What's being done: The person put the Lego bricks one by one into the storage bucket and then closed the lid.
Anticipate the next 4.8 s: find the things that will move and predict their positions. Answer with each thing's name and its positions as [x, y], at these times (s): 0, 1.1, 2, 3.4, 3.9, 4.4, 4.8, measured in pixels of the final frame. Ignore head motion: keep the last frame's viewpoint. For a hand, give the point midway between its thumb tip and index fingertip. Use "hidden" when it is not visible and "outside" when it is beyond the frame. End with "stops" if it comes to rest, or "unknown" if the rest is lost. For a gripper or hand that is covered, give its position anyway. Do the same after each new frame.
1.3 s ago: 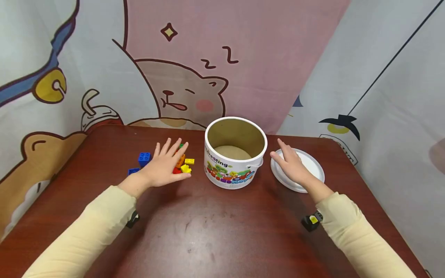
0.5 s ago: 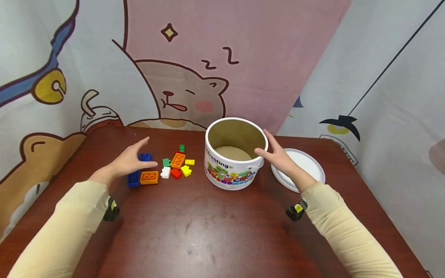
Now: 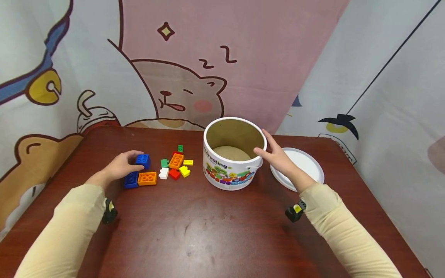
blue square Lego brick: [143, 161] [153, 141] [183, 124] [235, 137] [241, 155] stops
left hand: [149, 161] [158, 138] [188, 120] [239, 133] [229, 123] [179, 127] [151, 146]

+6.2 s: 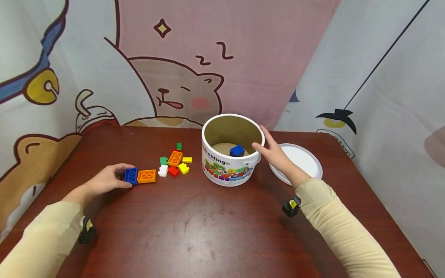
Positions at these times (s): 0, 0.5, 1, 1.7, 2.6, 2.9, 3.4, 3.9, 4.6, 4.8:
dark blue rectangular Lego brick: [131, 176] [129, 168] [137, 151] [167, 127] [214, 122] [224, 126] [222, 145] stops
left hand: [139, 177] [137, 168] [145, 150] [174, 125] [221, 122] [232, 125] [222, 122] [174, 133] [149, 164] [149, 168]

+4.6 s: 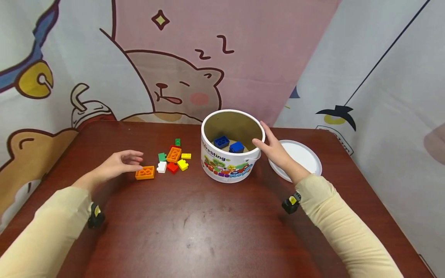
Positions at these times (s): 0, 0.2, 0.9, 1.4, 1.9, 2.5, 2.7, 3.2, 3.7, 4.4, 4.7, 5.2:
orange rectangular Lego brick: [145, 173] [145, 173] [145, 170] [150, 158] [160, 142] [175, 126] [187, 123] [213, 120] [230, 124] hidden hidden hidden
left hand: [147, 161] [147, 165] [149, 172] [154, 159] [164, 141] [179, 125] [190, 122] [216, 119] [231, 120] [190, 119] [169, 135] [165, 151]

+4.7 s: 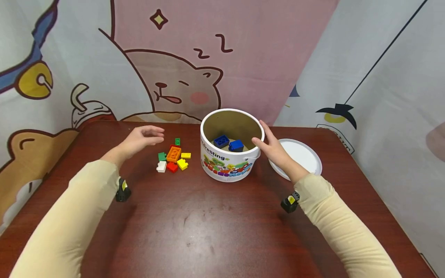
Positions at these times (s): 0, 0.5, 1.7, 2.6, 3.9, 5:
small green Lego brick: [162, 156] [162, 156] [154, 150] [162, 128] [217, 116] hidden
left hand: [168, 134] [165, 151] [162, 151] [171, 129] [226, 116] [198, 114]

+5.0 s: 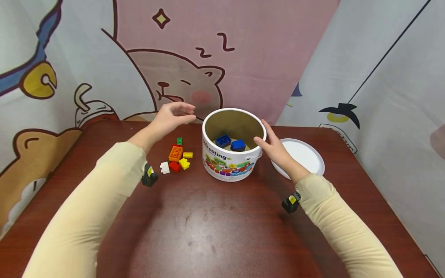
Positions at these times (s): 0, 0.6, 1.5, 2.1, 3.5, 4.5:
small white Lego brick: [165, 168] [165, 168] [164, 166] [159, 158] [186, 122] [227, 122]
left hand: [200, 114] [165, 147] [171, 168] [165, 158] [194, 123] [233, 121]

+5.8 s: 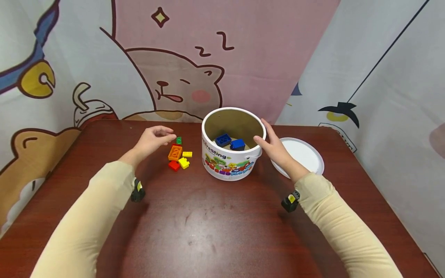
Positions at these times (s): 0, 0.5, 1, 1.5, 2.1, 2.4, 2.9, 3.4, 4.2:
orange rectangular Lego brick: [175, 153] [175, 153] [176, 152] [175, 155] [167, 145] [167, 137] [172, 124] [189, 115] [229, 120]
left hand: [179, 134] [174, 147] [177, 152] [176, 151] [169, 141] [168, 132] [174, 119] [191, 108] [231, 114]

